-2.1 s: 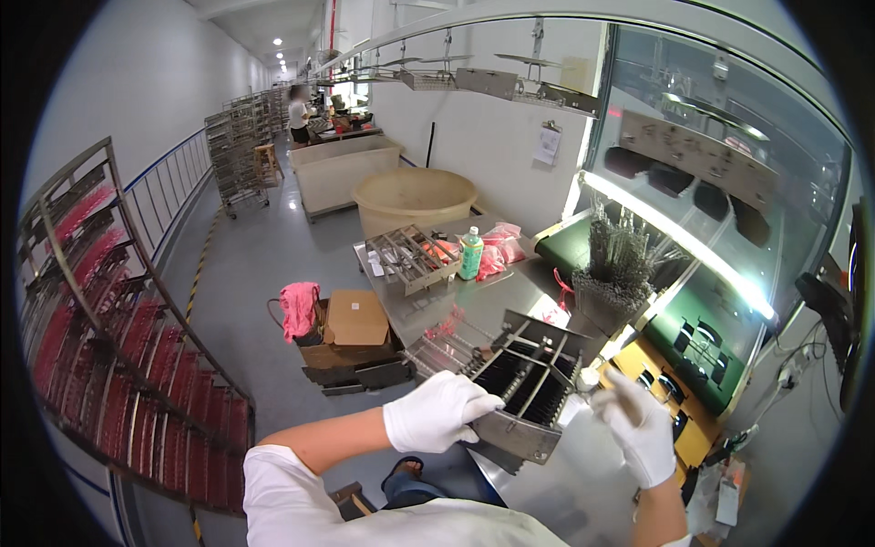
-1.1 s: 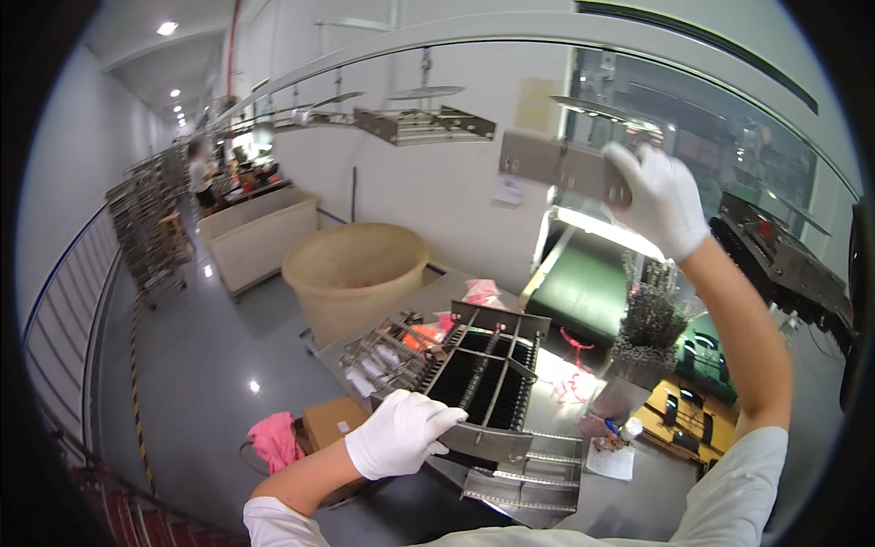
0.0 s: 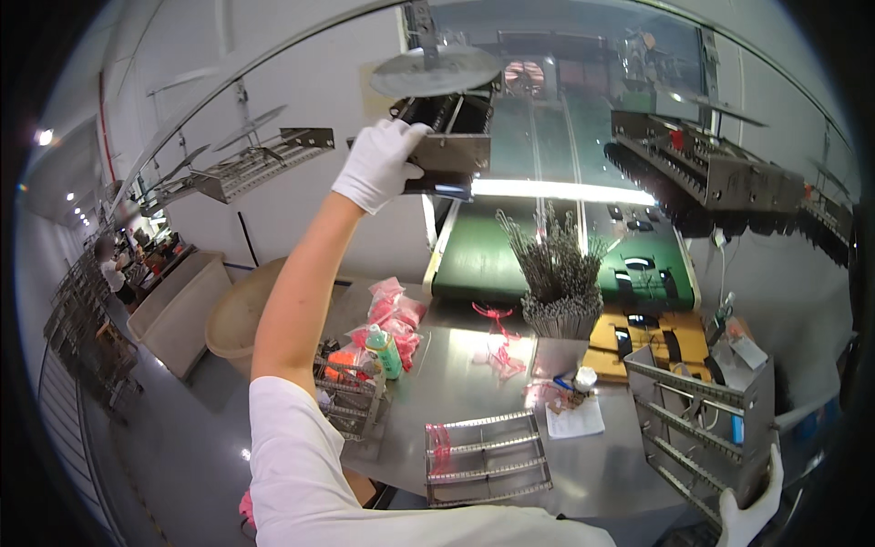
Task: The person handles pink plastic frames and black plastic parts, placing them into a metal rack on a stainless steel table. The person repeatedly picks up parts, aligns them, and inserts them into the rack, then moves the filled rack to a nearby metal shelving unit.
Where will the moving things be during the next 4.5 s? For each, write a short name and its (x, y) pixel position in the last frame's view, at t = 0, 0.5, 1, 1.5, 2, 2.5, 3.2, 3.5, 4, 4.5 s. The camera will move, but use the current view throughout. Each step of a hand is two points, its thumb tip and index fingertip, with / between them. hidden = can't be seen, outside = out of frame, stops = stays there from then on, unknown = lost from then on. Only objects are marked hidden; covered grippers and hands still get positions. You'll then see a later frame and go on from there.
metal rack filled with black lenses: (435, 144) (463, 148) stops
empty slotted metal rack: (700, 431) (766, 459) (791, 442) hidden hidden hidden hidden hidden hidden hidden
left hand: (420, 171)/(430, 132) (363, 211)/(351, 183) (600, 370)/(603, 354) (732, 480)/(756, 473) (730, 523)/(770, 510) unknown

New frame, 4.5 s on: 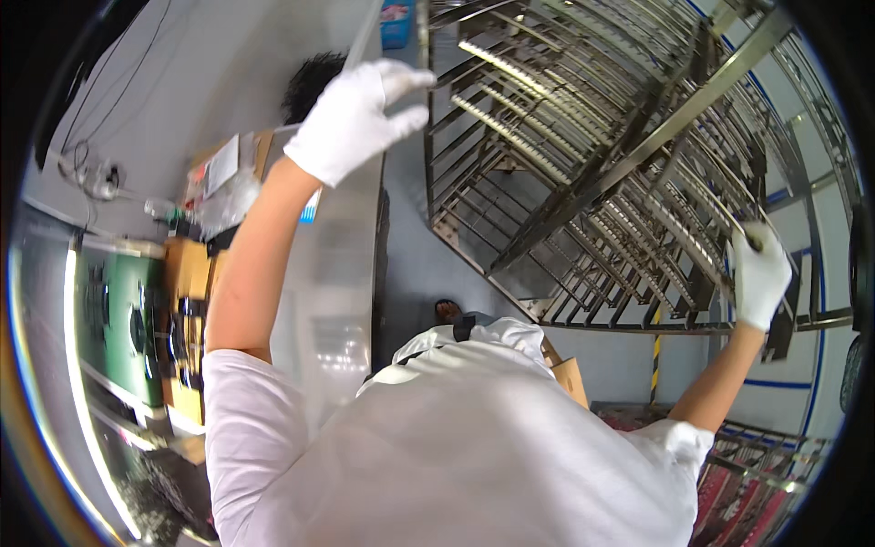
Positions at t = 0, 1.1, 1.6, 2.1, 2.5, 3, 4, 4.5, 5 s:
slotted metal rack: (700, 239) (322, 374) (319, 384) (311, 384) stops
cross-shaped wire lens holder: (194, 350) (194, 350) (194, 350) (176, 383) (238, 479) (275, 535) (292, 543) (277, 533) (288, 540)
curved black lens: hidden hidden hidden hidden (228, 461) (270, 421) (292, 451) stops
curved black lens: hidden hidden hidden hidden (181, 480) (219, 525) (233, 528) (246, 499) (282, 418)
curved black lens: hidden hidden hidden hidden (238, 532) outside outside (220, 539) (229, 541)
curved black lens: hidden hidden hidden hidden (286, 519) outside outside outside outside
left hand: (421, 116)/(432, 82) (351, 413)/(314, 389) (350, 396)/(303, 383) (309, 418)/(278, 415) (223, 471)/(200, 468) (259, 541)/(241, 541) (272, 545)/(253, 544) outside/(229, 529) outside/(247, 529)
right hand: (747, 236)/(752, 234) (221, 342)/(210, 340) (196, 326)/(181, 332) (204, 376)/(182, 385) (257, 421)/(229, 408) (278, 415)/(276, 409) (310, 442)/(298, 416) (273, 497)/(255, 487) (291, 420)/(294, 413)

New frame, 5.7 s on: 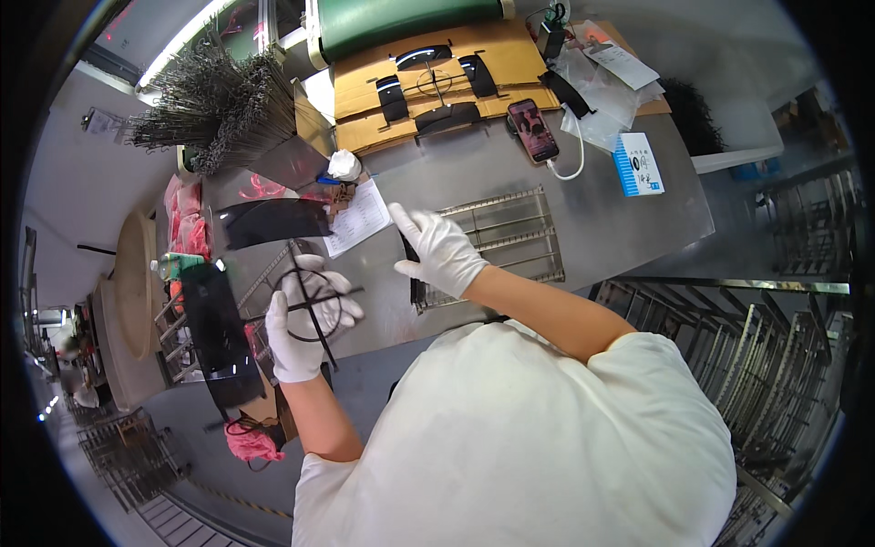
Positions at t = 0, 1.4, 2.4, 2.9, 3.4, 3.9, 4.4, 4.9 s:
cross-shaped wire lens holder: (310, 302) (343, 326) (702, 60) hidden hidden hidden hidden hidden
curved black lens: (273, 222) (422, 261) stops
curved black lens: (221, 335) (269, 268) (439, 239) (429, 260) stops
wooden stool with cardboard seat: hidden hidden hidden hidden (519, 431) (513, 443) (516, 405) (515, 410)
left hand: (271, 293)/(322, 259) (308, 281)/(379, 316) (394, 171)/(399, 114) (379, 265)/(376, 260) (383, 305)/(382, 294) (390, 291)/(389, 289) (384, 312)/(386, 303) (391, 311)/(392, 301)
right hand: (397, 266)/(403, 201) (404, 258)/(408, 201) (432, 249)/(432, 251) (423, 262)/(447, 223) (526, 434)/(527, 434) (529, 460)/(537, 457) (527, 381)/(545, 376) (509, 435)/(520, 434)

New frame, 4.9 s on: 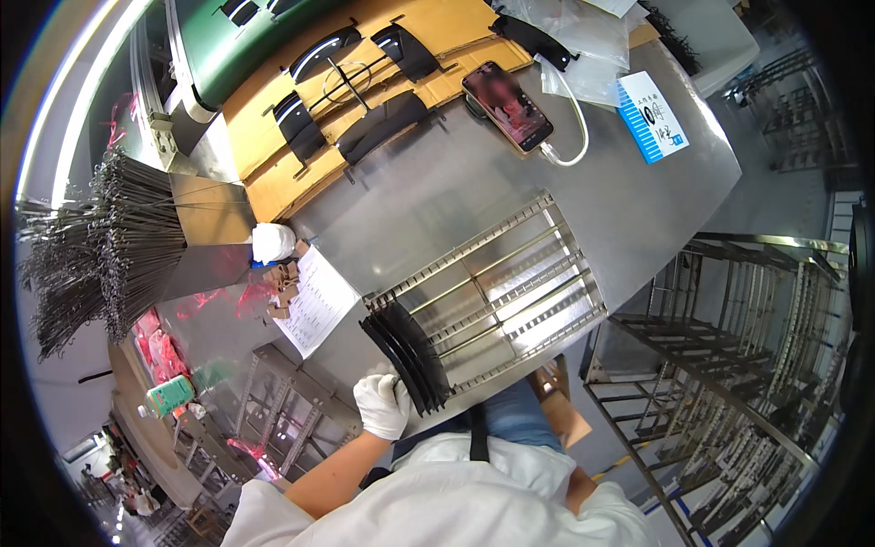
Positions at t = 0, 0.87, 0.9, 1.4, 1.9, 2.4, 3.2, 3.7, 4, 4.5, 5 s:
cross-shaped wire lens holder: (347, 82) (347, 82) (347, 82) (347, 82) (347, 82) (347, 82) (347, 82) (347, 82) (347, 82) (266, 200) (305, 319)
curved black lens: (381, 126) (381, 126) (381, 126) (381, 126) (381, 126) (381, 126) (381, 126) (381, 126) (376, 132) (336, 299) (414, 338)
curved black lens: (405, 51) (405, 51) (405, 51) (405, 51) (405, 51) (405, 51) (405, 51) (405, 51) (405, 51) (368, 160) (212, 343)
curved black lens: (324, 53) (324, 53) (324, 53) (324, 53) (324, 53) (324, 53) (324, 53) (324, 53) (324, 53) (223, 130) (118, 345)
curved black lens: (298, 127) (298, 127) (298, 127) (298, 127) (298, 127) (298, 127) (298, 127) (298, 127) (298, 127) (216, 261) (224, 450)
left hand: (399, 386)/(396, 378) (398, 374)/(391, 366) (399, 374)/(392, 365) (406, 388)/(397, 378) (405, 384)/(394, 372) (413, 402)/(399, 383) (432, 420)/(421, 395) (422, 406)/(413, 387) (420, 401)/(413, 385) (326, 381)/(301, 346) (420, 386)/(357, 360)
right hand: (563, 442)/(573, 435) (606, 331)/(608, 317) (604, 326)/(606, 312) (598, 277)/(597, 259) (595, 265)/(594, 245) (604, 244)/(604, 227) (608, 240)/(604, 218) (587, 146)/(590, 127) (404, 133)/(383, 108) (375, 314)/(320, 266) (417, 368)/(397, 301)

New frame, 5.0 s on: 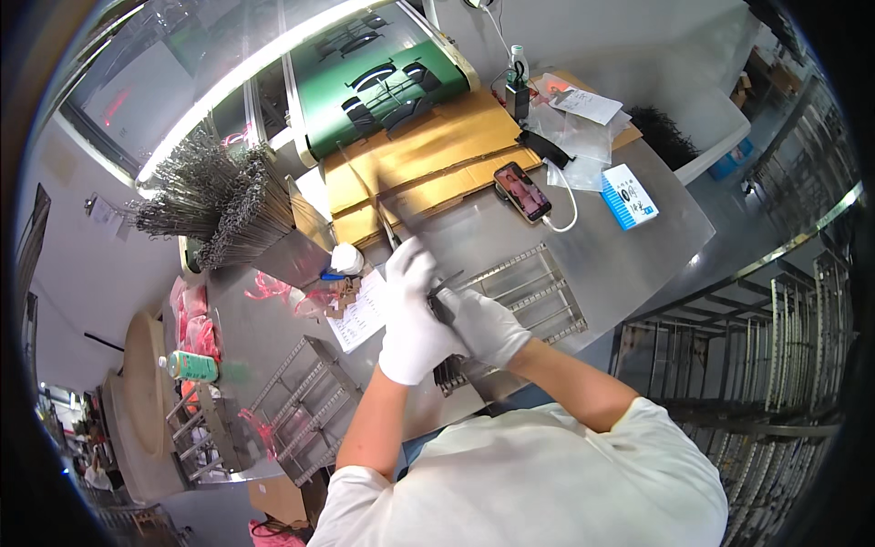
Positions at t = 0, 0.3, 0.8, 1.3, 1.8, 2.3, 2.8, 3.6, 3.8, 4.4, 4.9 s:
cross-shaped wire lens holder: (396, 243) (282, 333) (273, 356) (283, 406) (299, 420) (283, 377) (350, 347) (336, 368) (342, 365) (374, 367) (328, 343)
curved black lens: (444, 308) (459, 296) (460, 319) (457, 327) (454, 335) stops
curved black lens: (360, 219) (289, 251) (288, 287) (314, 347) (461, 302) (476, 319) (460, 332) stops
curved black lens: (255, 230) (182, 296) (186, 318) (198, 351) (235, 314) (245, 304) (352, 257) (474, 319) (473, 320) (468, 329) (468, 329)
curved black lens: (278, 344) (255, 431) (244, 441) (244, 478) (207, 456) (214, 407) (261, 335) (267, 311) (273, 307) (320, 298) (486, 269)
left hand: (449, 298)/(426, 245) (303, 354)/(246, 286) (282, 375)/(240, 314) (288, 425)/(264, 348) (269, 446)/(303, 359) (262, 393)/(289, 331) (315, 341)/(378, 315) (274, 344)/(360, 341) (290, 336)/(374, 347) (360, 323)/(416, 361) (281, 337)/(325, 315)
right hand: (443, 328)/(437, 286) (469, 325)/(458, 283) (452, 341)/(460, 323) (417, 355)/(403, 274) (462, 337)/(450, 296) (462, 326)/(469, 330) (442, 321)/(451, 253) (468, 328)/(472, 322) (464, 327)/(472, 310) (451, 326)/(452, 262) (491, 307)/(481, 276)

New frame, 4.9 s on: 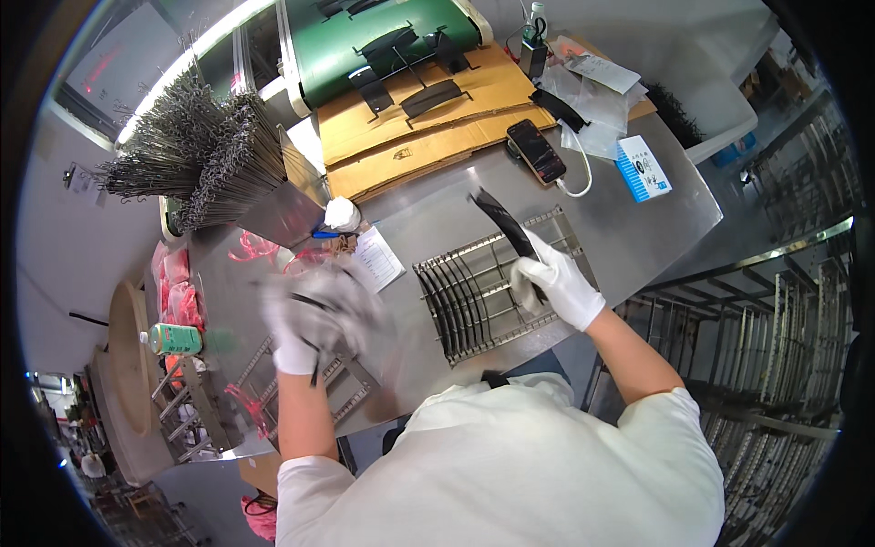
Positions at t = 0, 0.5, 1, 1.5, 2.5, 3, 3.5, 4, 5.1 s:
cross-shaped wire lens holder: (328, 315) (658, 1) hidden hidden hidden hidden hidden hidden hidden
curved black lens: (509, 230) (485, 273) (492, 286) (492, 286) (492, 286) (492, 286) (492, 286) hidden hidden
pink plastic frame with lenses: (257, 248) (257, 248) (257, 248) (208, 292) (246, 295) (270, 211) (202, 181) (248, 432) (243, 438)
left hand: (271, 309)/(323, 280) (440, 173)/(445, 121) (249, 249)/(235, 254) (205, 306)/(215, 307) (318, 369)/(300, 365) (349, 373)/(337, 377) (363, 372)/(352, 377) (269, 391)/(275, 387) (227, 447)/(238, 450)
right hand: (511, 273)/(498, 237) (489, 285)/(492, 292) (484, 299)/(497, 248) (442, 274)/(436, 233) (299, 238)/(275, 255) (320, 191)/(288, 186) (246, 211)/(232, 166) (289, 426)/(273, 420) (277, 403)/(280, 387)

